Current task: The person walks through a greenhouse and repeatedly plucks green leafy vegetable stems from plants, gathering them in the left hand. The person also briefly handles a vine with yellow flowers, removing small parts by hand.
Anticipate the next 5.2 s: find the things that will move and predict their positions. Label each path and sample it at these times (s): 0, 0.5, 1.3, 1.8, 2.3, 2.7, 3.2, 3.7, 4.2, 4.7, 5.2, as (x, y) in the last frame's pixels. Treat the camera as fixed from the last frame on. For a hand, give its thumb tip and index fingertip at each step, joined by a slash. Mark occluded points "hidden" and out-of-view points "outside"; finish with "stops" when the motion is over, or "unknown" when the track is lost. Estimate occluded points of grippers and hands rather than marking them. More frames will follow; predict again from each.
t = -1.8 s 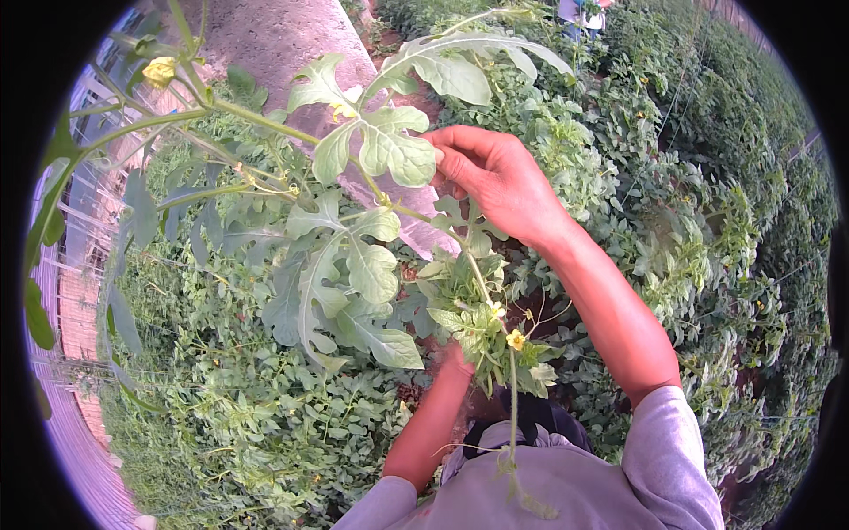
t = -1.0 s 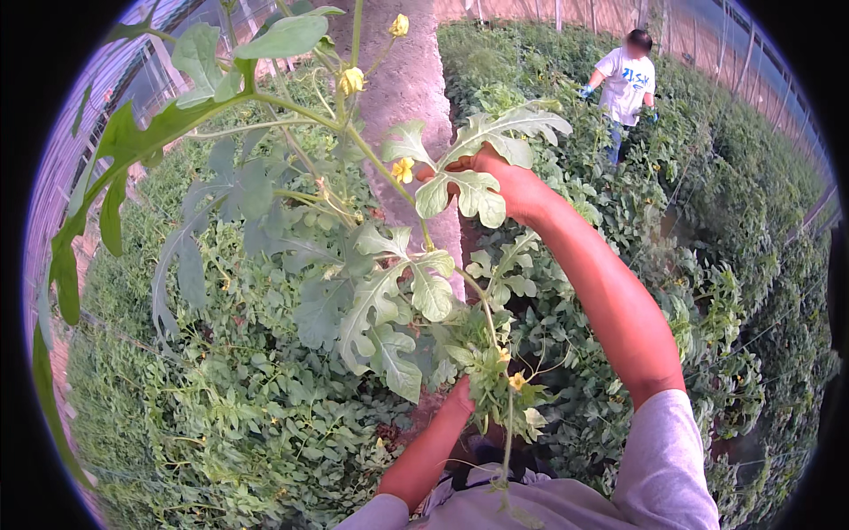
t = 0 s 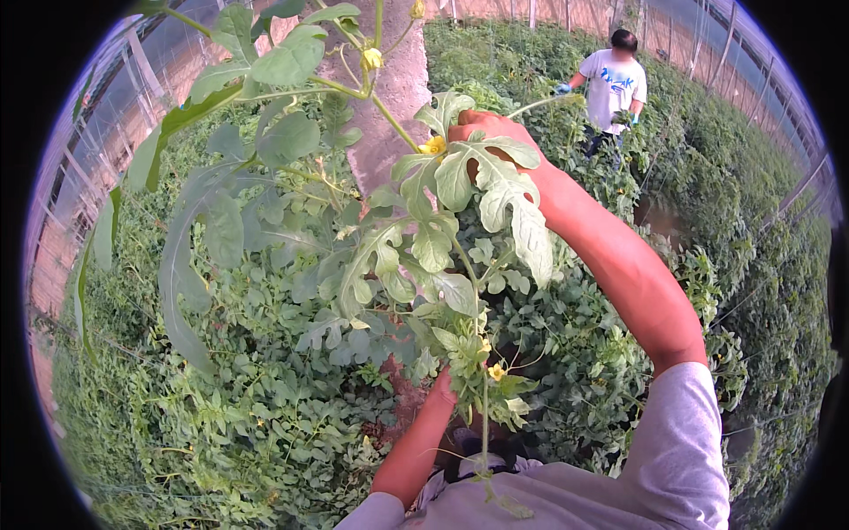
bunch of green leafy stems: (471, 364) (473, 369) (467, 367) (484, 390) (496, 402) (504, 405) (496, 393) stops
yellow flower: (434, 146) (462, 110) (511, 343) (529, 343) (536, 338) (532, 344) (512, 349) (490, 363) (490, 364) (491, 361) (495, 349)
watermelon vine with yellow flowers: (467, 268) (467, 268) (467, 268) (467, 268) (467, 268) (473, 349) (469, 348) (473, 356) (475, 358) (480, 354) (481, 350)
left hand: (459, 354)/(473, 346) (461, 360)/(477, 349) (458, 349)/(471, 341) (483, 376)/(497, 368) (489, 379)/(506, 373) (486, 378)/(503, 372) (492, 375)/(501, 362) (488, 370)/(500, 366) stops
right hand: (461, 166)/(462, 153) (473, 149)/(475, 136) (532, 349)/(534, 347) (537, 347)/(529, 331) (545, 351)/(536, 346) (546, 344)/(539, 333) (532, 345)/(525, 337) (514, 355)/(506, 350) (513, 356)/(506, 352) (515, 355)/(509, 351) (516, 341)/(514, 336)

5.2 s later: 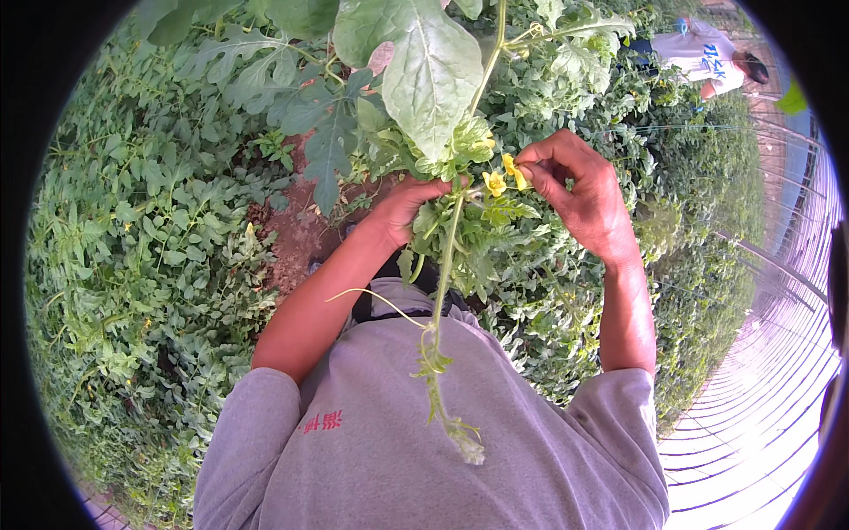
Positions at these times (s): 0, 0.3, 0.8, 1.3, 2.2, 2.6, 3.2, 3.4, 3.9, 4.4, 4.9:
bunch of green leafy stems: (444, 212) (446, 212) (443, 209) (450, 201) (355, 202) (303, 238) (224, 297) (206, 322) (207, 337) (282, 289) (316, 259)
watermelon vine with yellow flowers: (467, 156) (467, 157) (466, 153) (467, 129) (448, 58) (448, 58) (448, 58) (448, 58) (448, 58) (448, 58) hidden
left hand: (446, 180)/(463, 176) (448, 179)/(465, 176) (448, 178)/(464, 174) (451, 155)/(464, 152) (387, 217)/(381, 207) (328, 281)/(328, 267) (262, 329)/(267, 316) (242, 346)/(245, 324) (243, 351)/(241, 347) (306, 305)/(307, 302) (333, 272)/(336, 266)
right hand: (528, 171)/(527, 162) (528, 177)/(526, 168) (530, 167)/(532, 159) (538, 244)/(526, 244) (510, 186)/(502, 185) (521, 162)/(515, 162) (524, 151)/(500, 146) (498, 189)/(481, 183) (322, 262)/(319, 266) (298, 206)/(296, 207) (266, 155)/(262, 154)

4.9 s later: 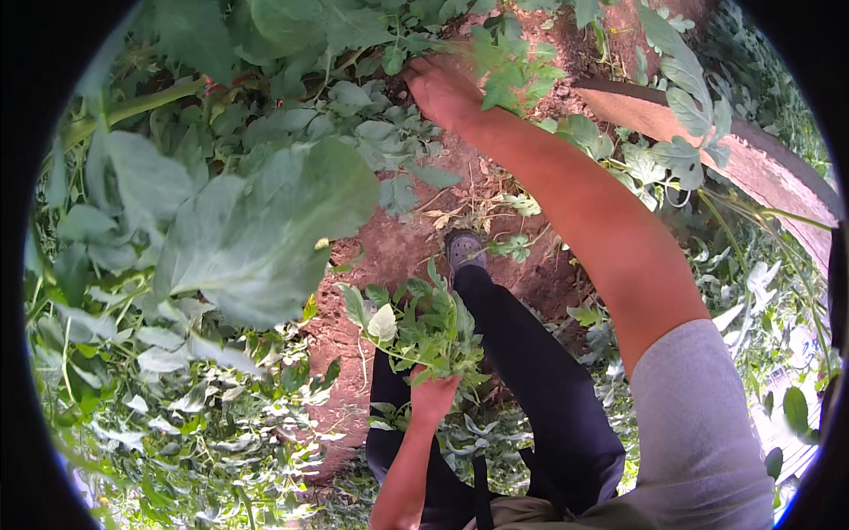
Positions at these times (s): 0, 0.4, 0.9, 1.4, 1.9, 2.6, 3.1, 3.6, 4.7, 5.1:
bunch of green leafy stems: (422, 331) (413, 332) (399, 336) (395, 339) (419, 327) (313, 490) outside (299, 502) hidden outside
long leafy tomato shoot: (511, 64) (538, 20) (543, 45) (497, 66) (545, 168) outside hidden (261, 474) hidden hidden
left hand: (451, 377)/(458, 366) (424, 384)/(422, 369) (368, 367)/(396, 363) (378, 373)/(398, 368) (442, 368)/(436, 351) (398, 492)/(408, 447) outside outside/(364, 507) unknown
right hand: (418, 85)/(409, 76) (397, 64)/(394, 61) (385, 44)/(386, 32) (368, 68)/(373, 65) (431, 145)/(425, 142) outside unknown

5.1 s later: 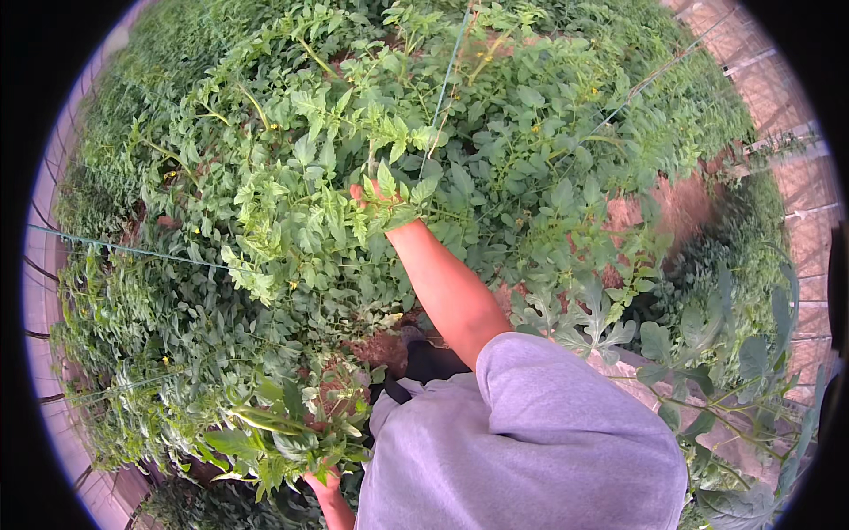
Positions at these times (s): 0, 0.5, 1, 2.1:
bunch of green leafy stems: (285, 431) (299, 431) (314, 428) (351, 509)
long leafy tomato shoot: (272, 421) (286, 412) (307, 395) (353, 490)
small leafy tomato sprig: (390, 201) (408, 233) (416, 228) (436, 193)
left hand: (329, 447)/(315, 430) (343, 451)/(335, 442) (358, 449)/(345, 439) (395, 519)/(387, 518)
right hand: (374, 174)/(365, 176) (382, 201)/(374, 194) (384, 183)/(380, 182) (396, 202)/(391, 200)

